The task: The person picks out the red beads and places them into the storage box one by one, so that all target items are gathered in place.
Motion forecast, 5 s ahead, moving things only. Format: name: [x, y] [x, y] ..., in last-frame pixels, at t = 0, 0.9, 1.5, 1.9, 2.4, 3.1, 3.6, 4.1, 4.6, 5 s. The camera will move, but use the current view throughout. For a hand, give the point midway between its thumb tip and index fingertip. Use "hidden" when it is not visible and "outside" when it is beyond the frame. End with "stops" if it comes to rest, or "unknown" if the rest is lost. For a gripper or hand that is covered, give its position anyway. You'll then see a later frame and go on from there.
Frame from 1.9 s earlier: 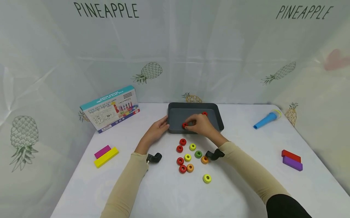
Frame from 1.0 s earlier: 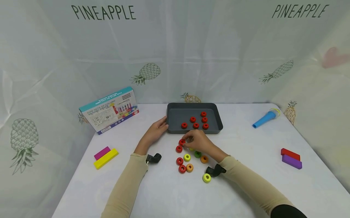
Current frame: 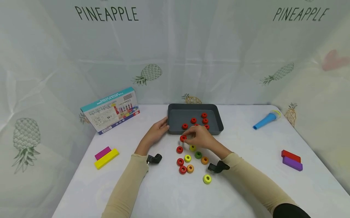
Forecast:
red bead: [183, 138] [184, 120] stops
red bead: [179, 150] [179, 150] [179, 150] [179, 150] [180, 150] [179, 136] [176, 126] stops
right hand: [184, 140] [184, 120] [187, 120] [183, 144] [182, 153] [181, 138] [178, 127] [178, 129] [179, 126] [182, 146]

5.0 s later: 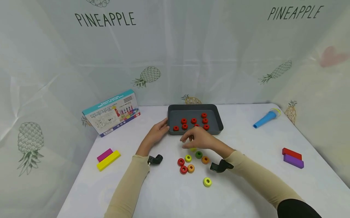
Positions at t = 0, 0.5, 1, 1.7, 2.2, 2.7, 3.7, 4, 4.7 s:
red bead: [180, 162] [180, 162] [181, 161] [178, 124] [175, 120] stops
right hand: [182, 146] [181, 163] [181, 164] [178, 125] [175, 121] [175, 122] [178, 134] [180, 156] [184, 175]

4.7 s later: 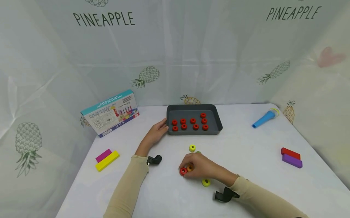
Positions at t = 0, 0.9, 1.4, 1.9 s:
red bead: [183, 171] [180, 143] [179, 121] [177, 113]
right hand: [183, 175] [180, 145] [178, 122] [177, 113]

